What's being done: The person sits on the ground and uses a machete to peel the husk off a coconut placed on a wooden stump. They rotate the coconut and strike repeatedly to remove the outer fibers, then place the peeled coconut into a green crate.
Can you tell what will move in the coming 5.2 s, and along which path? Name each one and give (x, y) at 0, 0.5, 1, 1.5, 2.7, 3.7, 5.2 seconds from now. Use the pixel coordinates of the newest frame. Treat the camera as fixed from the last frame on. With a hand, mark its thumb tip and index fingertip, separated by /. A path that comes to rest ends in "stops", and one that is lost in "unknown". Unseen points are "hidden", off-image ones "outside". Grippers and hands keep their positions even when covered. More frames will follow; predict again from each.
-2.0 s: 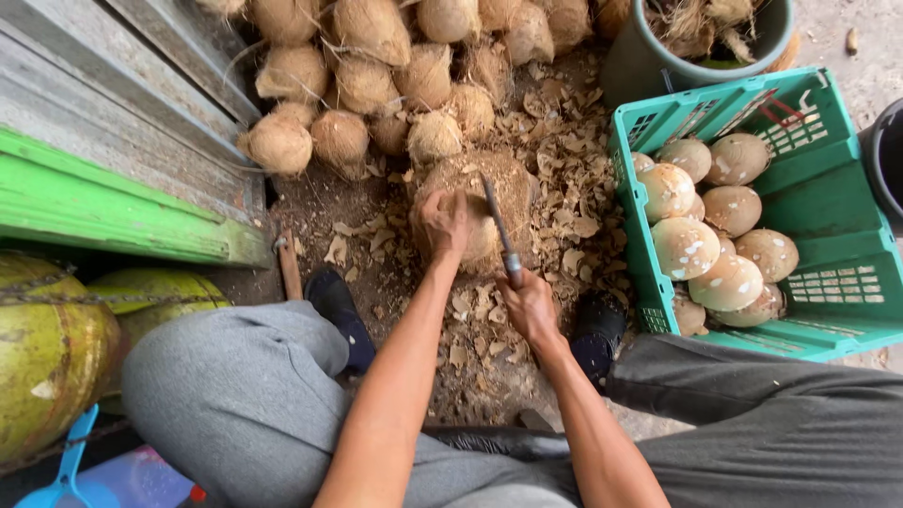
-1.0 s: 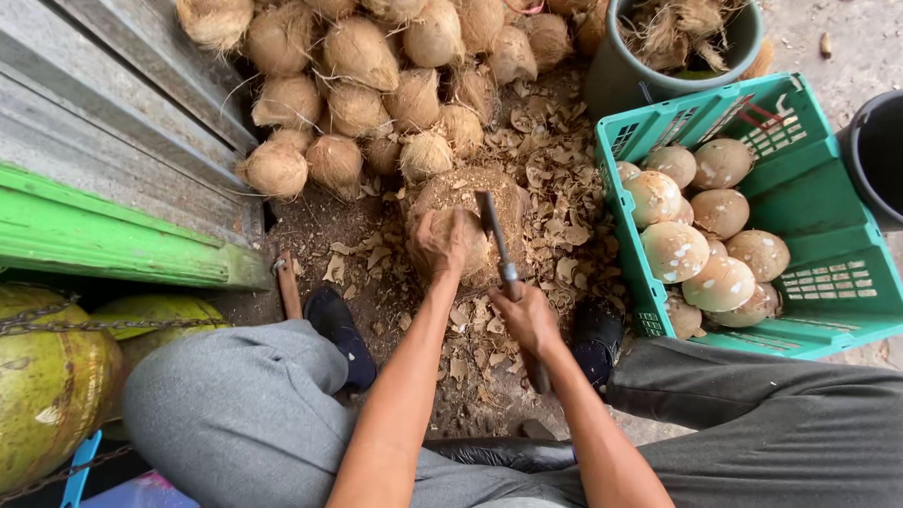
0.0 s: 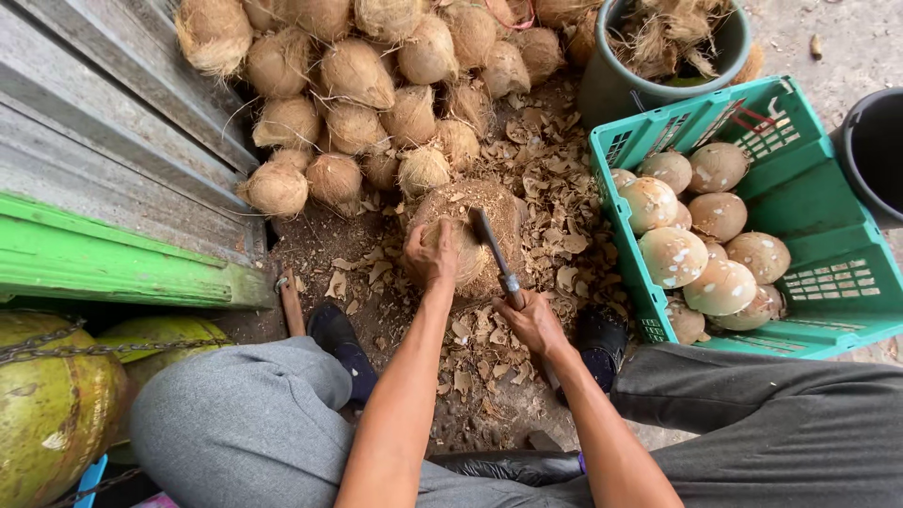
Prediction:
machete: (506, 277) (500, 284) (501, 282) (511, 269) (502, 279) (495, 273) (475, 270)
left hand: (443, 213)/(433, 228) (443, 215)/(434, 229) (426, 218)/(421, 226) (436, 230)/(432, 227) (433, 233)/(431, 231) (444, 231)/(415, 215) (426, 218)/(429, 238)
right hand: (493, 302)/(519, 318) (489, 297)/(495, 318) (490, 312)/(505, 326) (494, 289)/(512, 314) (492, 304)/(516, 321) (485, 306)/(500, 320) (473, 286)/(484, 310)

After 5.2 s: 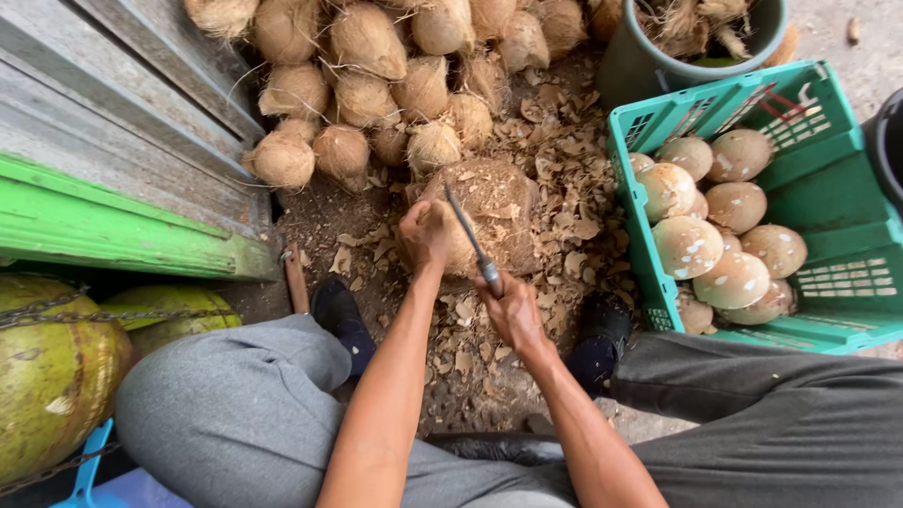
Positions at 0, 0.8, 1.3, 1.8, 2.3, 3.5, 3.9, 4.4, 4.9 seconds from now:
partly husked coconut: (447, 238) (447, 236) (452, 241) (453, 245) (467, 237) (461, 240) stops
machete: (484, 261) (489, 257) (503, 261) (511, 256) (510, 261) (542, 252) (508, 269) stops
left hand: (437, 205)/(440, 226) (434, 202)/(435, 209) (451, 210)/(422, 197) (445, 218)/(438, 211) (461, 210)/(449, 210) (457, 204)/(446, 210) (447, 201)/(445, 215) stops
right hand: (481, 276)/(491, 301) (483, 276)/(492, 299) (490, 289)/(503, 307) (493, 277)/(511, 297) (496, 280)/(514, 304) (521, 274)/(533, 299) (498, 292)/(516, 314) (499, 284)/(511, 307) (500, 290)/(506, 311)

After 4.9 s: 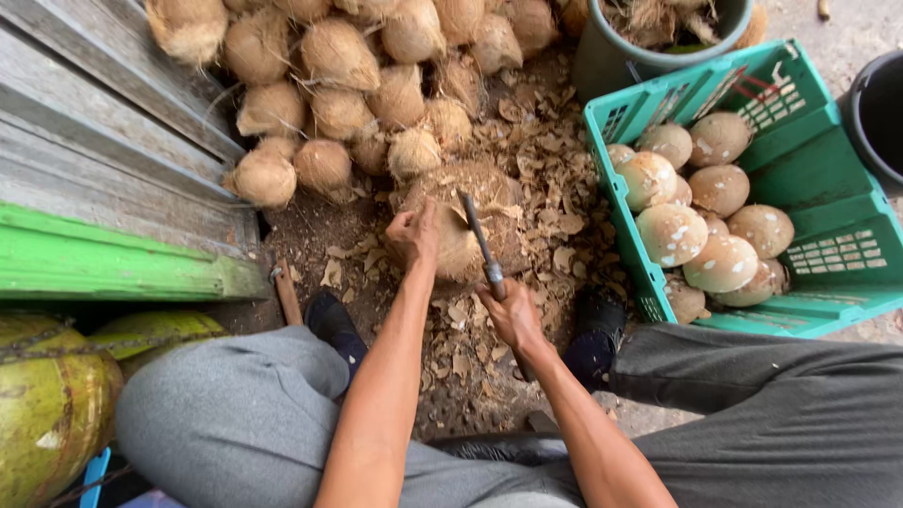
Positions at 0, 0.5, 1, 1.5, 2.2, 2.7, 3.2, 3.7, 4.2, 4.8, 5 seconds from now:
partly husked coconut: (446, 243) (431, 235) (436, 228) (436, 237) (432, 230) (437, 233) (434, 234) (434, 237) (426, 231) (437, 236) (436, 239)
machete: (491, 265) (499, 259) (492, 252) (494, 259) (491, 256) (486, 257) (478, 258) (488, 261) (485, 268) (514, 254) (495, 264)
left hand: (430, 196)/(428, 219) (413, 194)/(412, 203) (414, 195)/(416, 208) (414, 195)/(416, 207) (416, 194)/(416, 206) (421, 195)/(418, 206) (427, 199)/(419, 211) (417, 199)/(414, 207) (428, 200)/(385, 195) (422, 198)/(424, 214) (424, 198)/(423, 211)

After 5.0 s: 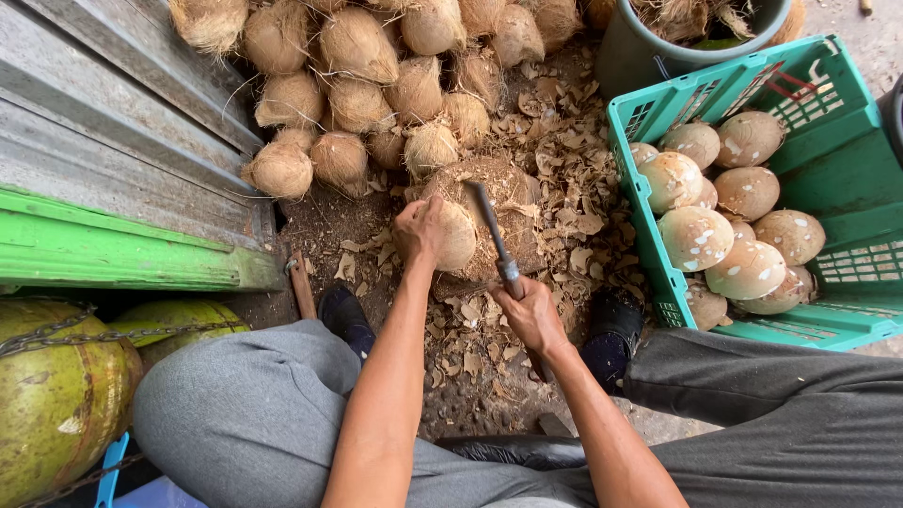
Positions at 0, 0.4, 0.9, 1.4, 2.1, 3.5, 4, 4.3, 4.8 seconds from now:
right hand: (493, 281)/(511, 305) (481, 287)/(497, 311) (498, 285)/(518, 301) (495, 269)/(507, 294) (490, 269)/(503, 297) (479, 281)/(486, 300) (486, 282)/(498, 305) stops

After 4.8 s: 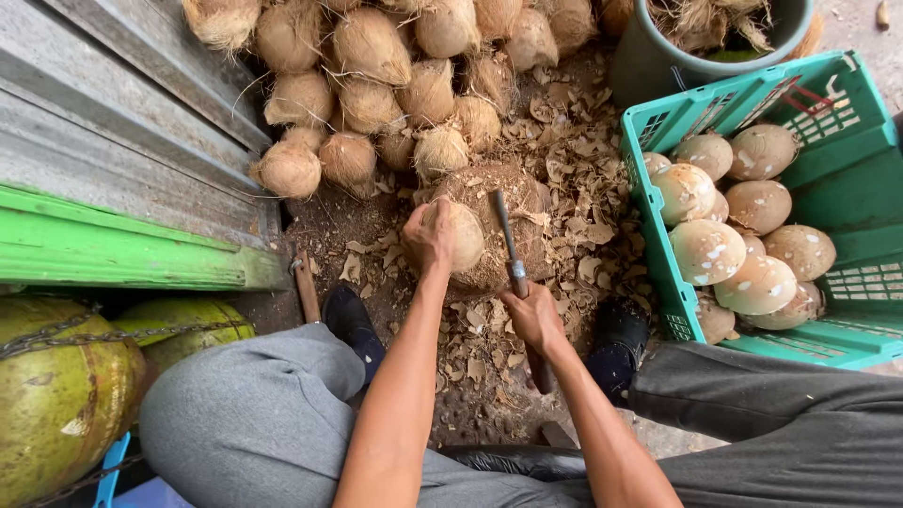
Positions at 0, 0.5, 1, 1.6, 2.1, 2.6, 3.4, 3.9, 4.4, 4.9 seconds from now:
left hand: (443, 197)/(434, 205) (455, 220)/(434, 228) (455, 209)/(443, 211) (463, 210)/(449, 204) (462, 207)/(432, 211) (449, 211)/(440, 210) (448, 207)/(442, 216) (443, 211)/(444, 216) (445, 212)/(448, 217) (450, 208)/(448, 213)

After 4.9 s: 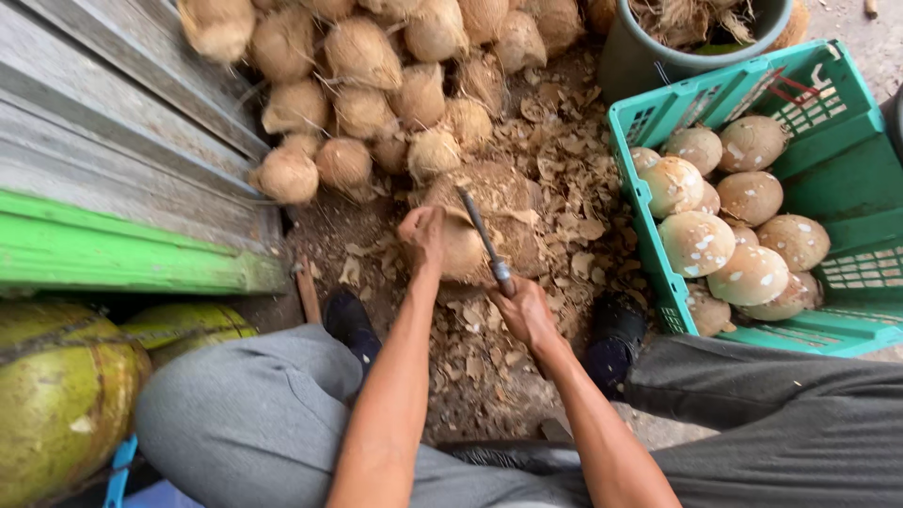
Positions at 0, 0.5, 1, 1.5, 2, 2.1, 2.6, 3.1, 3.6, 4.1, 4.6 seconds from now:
machete: (497, 264) (498, 276) (498, 273) (493, 270) (487, 292) (496, 283) (507, 266) (493, 273) (511, 271) (513, 262) (494, 270)
right hand: (481, 285)/(501, 307) (490, 291)/(502, 315) (484, 303)/(501, 319) (489, 290)/(501, 312) (477, 306)/(486, 315) (480, 308)/(494, 325) (491, 288)/(507, 311) (488, 293)/(491, 310) (492, 292)/(513, 317) (490, 278)/(502, 305) (484, 290)/(485, 305)

